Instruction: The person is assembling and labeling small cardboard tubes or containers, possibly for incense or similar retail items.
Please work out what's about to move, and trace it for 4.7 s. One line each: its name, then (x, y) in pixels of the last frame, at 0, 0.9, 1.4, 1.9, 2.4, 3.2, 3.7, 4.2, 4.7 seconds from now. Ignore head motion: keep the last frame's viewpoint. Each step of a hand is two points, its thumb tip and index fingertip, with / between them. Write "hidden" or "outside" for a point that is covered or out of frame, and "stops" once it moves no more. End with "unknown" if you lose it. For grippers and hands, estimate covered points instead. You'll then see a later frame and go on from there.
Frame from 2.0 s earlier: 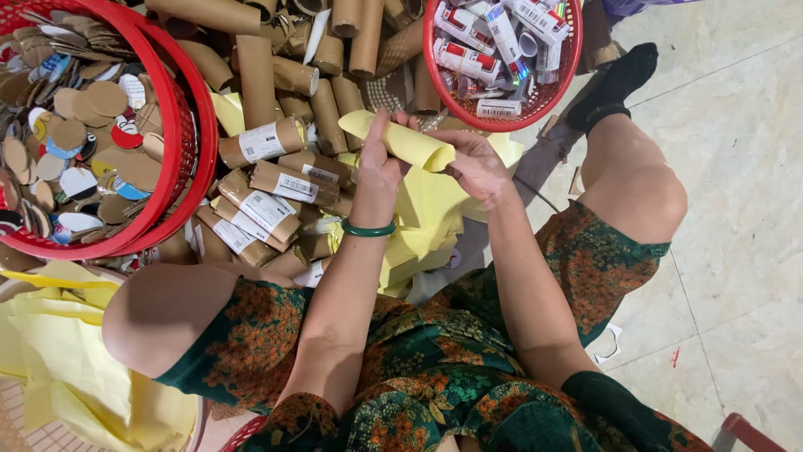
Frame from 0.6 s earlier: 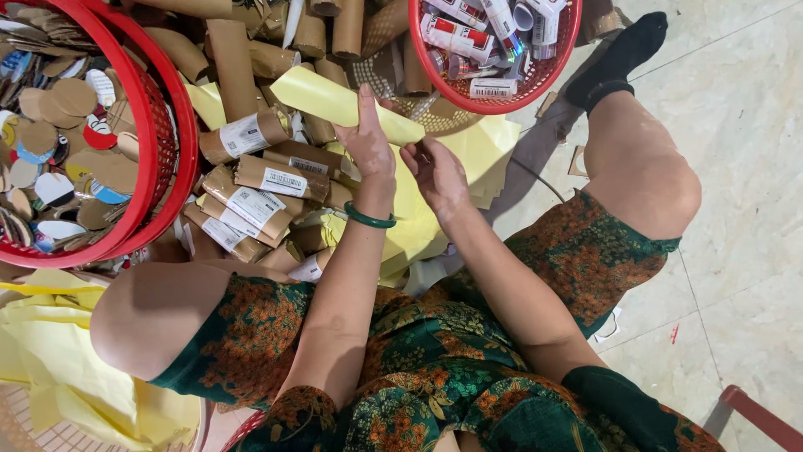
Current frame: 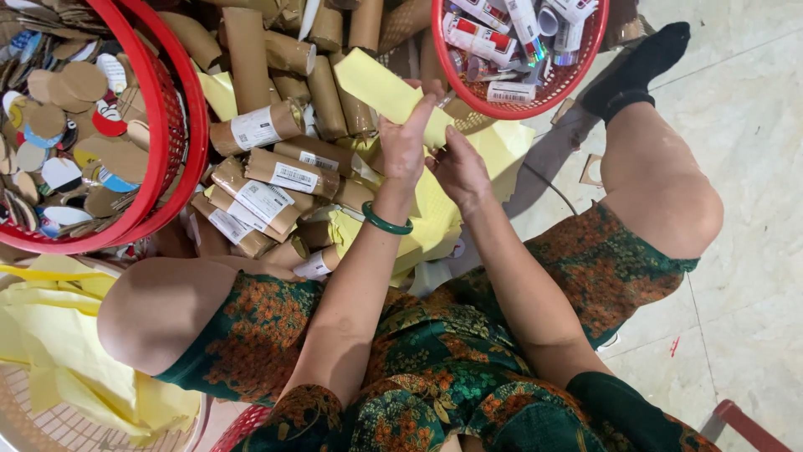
yellow wrapping paper: (391, 97) (329, 110) (321, 91) (346, 85) (446, 98) (466, 157) (466, 157) hidden hidden
brown cardboard tube: (355, 108) (355, 108) (367, 87) (436, 153) (467, 146) (467, 159) (466, 160) (438, 158) (435, 149)
white barcode label: (511, 93) (511, 93) (511, 93) (511, 93) (511, 93) (511, 93) (511, 93) (515, 93) (489, 77)
left hand: (429, 97)/(417, 85) (357, 109)/(334, 113) (337, 90)/(319, 87) (362, 75)/(353, 71) (471, 119)/(458, 97) (474, 172)/(470, 139) (457, 164)/(467, 143) (424, 161)/(441, 146) (446, 183)/(422, 128)
right hand: (451, 128)/(440, 127) (374, 118)/(390, 99) (384, 124)/(387, 104) (446, 185)/(449, 145) (461, 169)/(476, 135) (463, 162)/(472, 146) (470, 159)/(478, 148) (517, 105)/(518, 100) (520, 104)/(514, 94)

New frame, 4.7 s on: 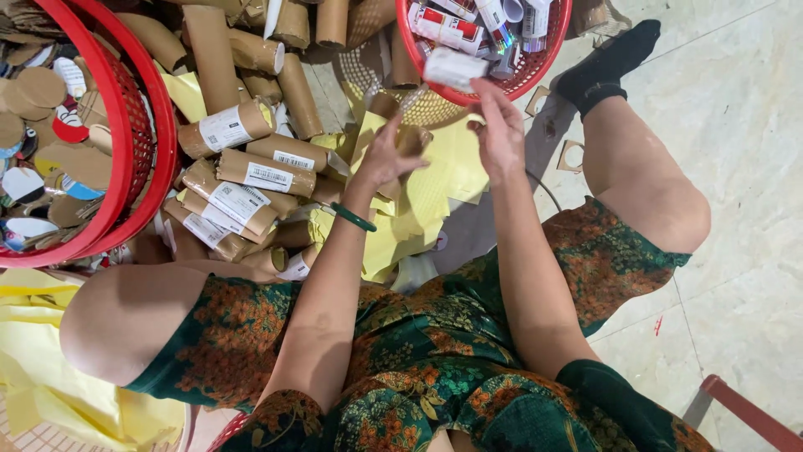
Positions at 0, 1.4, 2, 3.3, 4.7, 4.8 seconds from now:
brown cardboard tube: (409, 143) (409, 143) (409, 143) (409, 143) (428, 155) (427, 154)
white barcode label: (454, 69) (420, 113) (432, 116) (420, 139) (429, 156) (428, 153)
left hand: (422, 176)/(395, 122) (420, 115)/(393, 91) (432, 132)/(431, 121) (407, 139)/(409, 131) (421, 183)/(402, 157) (419, 176)/(408, 156)
right hand: (488, 95)/(481, 85) (441, 126)/(441, 125) (444, 125)/(448, 124) (436, 138)/(434, 140) (434, 156)/(450, 154) (434, 150)/(447, 149)

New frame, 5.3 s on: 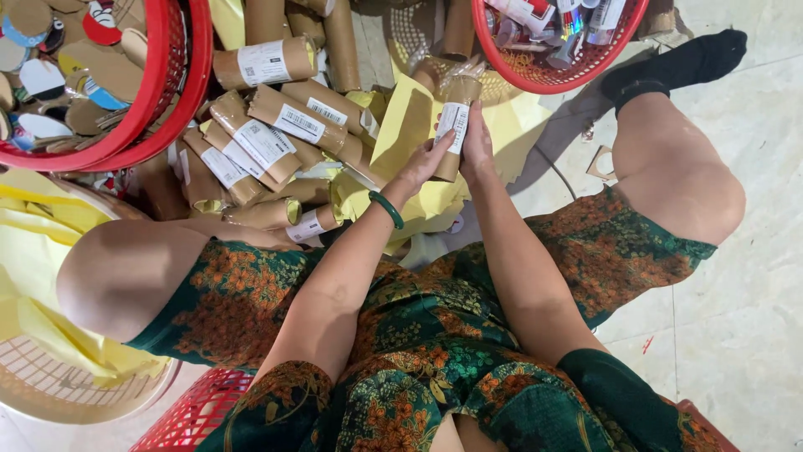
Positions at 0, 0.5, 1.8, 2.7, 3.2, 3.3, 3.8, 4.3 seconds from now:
brown cardboard tube: (454, 127) (384, 109) (238, 45) stops
white barcode label: (453, 127) (385, 115) (233, 43) stops
brown cardboard tube: hidden hidden outside outside outside (398, 7) (407, 44) (407, 44)
rolled red and white sticker pack: (521, 8) (521, 8) (521, 8) (521, 8) (521, 8) (521, 8) (521, 8) (462, 40)
left hand: (452, 134)/(451, 143) (400, 106)/(399, 113) (370, 68)/(367, 65) outside (379, 69)/(379, 71) (370, 82)/(370, 85) (398, 92)/(385, 86) (480, 73)/(468, 44)
right hand: (481, 102)/(453, 106) (418, 120)/(417, 114) (433, 111)/(427, 108) (455, 119)/(449, 117) (485, 108)/(479, 105) (487, 109)/(482, 107) (552, 41)/(549, 33) (534, 76)/(513, 63)

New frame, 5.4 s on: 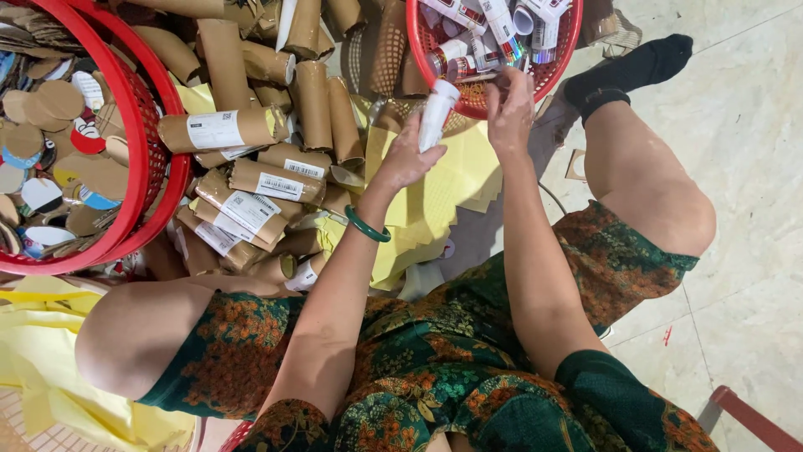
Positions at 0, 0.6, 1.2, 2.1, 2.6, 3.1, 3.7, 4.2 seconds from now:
rolled red and white sticker pack: (435, 116) (407, 105) (366, 119) (437, 163) hidden hidden hidden hidden
white barcode label: (479, 78) (488, 80) (479, 85) (467, 94) stops
yellow wrapping paper: (454, 169) (454, 169) (454, 169) (454, 169) (445, 164) (420, 137) (395, 125) (399, 119)
left hand: (440, 152)/(424, 115) (407, 137)/(386, 90) (369, 121)/(370, 121) (430, 180)/(428, 162) (444, 179)/(441, 177) (454, 159)/(446, 140) (420, 131)/(418, 129) (441, 146)/(426, 119)
right hand: (499, 83)/(503, 77) (497, 81)/(503, 80) (369, 211)/(365, 174) (460, 182)/(455, 170) (451, 163)/(465, 144) (464, 145)/(451, 136) (450, 133)/(430, 116) (458, 123)/(432, 114)

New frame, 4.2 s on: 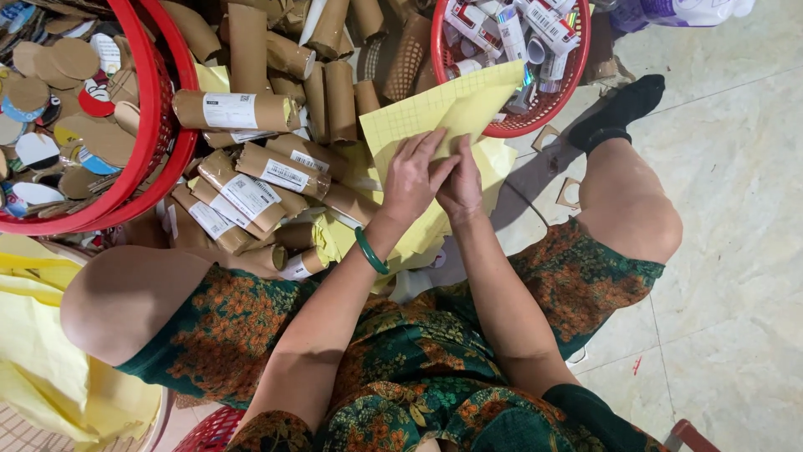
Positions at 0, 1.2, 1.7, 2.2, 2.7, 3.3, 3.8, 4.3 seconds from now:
taped brown cardboard tube: (405, 135) (405, 135) (405, 135) hidden hidden (404, 149) (408, 145) (440, 167)
yellow wrapping paper: (437, 121) (441, 134) (446, 128) (432, 166) (414, 181) (474, 158) (486, 151) (513, 137)
left hand: (451, 156)/(441, 128) (428, 131)/(433, 119) (451, 165)/(434, 142) (418, 159)/(418, 145) (418, 159)/(426, 156) (398, 170)/(393, 171) (406, 188)/(423, 172) (447, 190)/(440, 153)
right hand: (468, 137)/(443, 125) (445, 144)/(448, 117) (473, 134)/(454, 119) (454, 173)/(444, 151) (439, 166)/(442, 132) (457, 165)/(464, 143) (465, 168)/(476, 156) (488, 150)/(495, 147)

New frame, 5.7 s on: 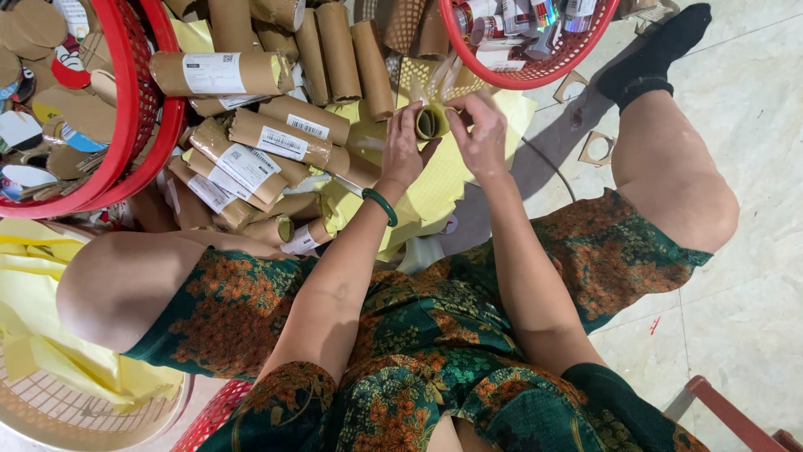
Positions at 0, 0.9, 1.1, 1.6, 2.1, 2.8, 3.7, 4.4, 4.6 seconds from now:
taped brown cardboard tube: (429, 126) (439, 134) (438, 128) (439, 137) (429, 117) hidden hidden hidden (424, 151)
white barcode label: (499, 56) (499, 56) (499, 56) (499, 56) (507, 57) (441, 61) (472, 63) (464, 91) (470, 82)
left hand: (437, 139)/(419, 101) (439, 154)/(436, 107) (440, 136)/(436, 105) (426, 133)/(439, 113) (426, 162)/(436, 156) (453, 67)/(452, 58) (458, 79)/(446, 59) (458, 92)/(454, 89) (441, 81)/(442, 80)
right hand: (442, 117)/(450, 97) (440, 131)/(445, 113) (445, 125)/(447, 112) (440, 131)/(445, 121) (502, 66)/(503, 55) (476, 80)/(476, 80) (470, 80)/(469, 87) (471, 96)/(477, 91) (482, 94)/(489, 89)

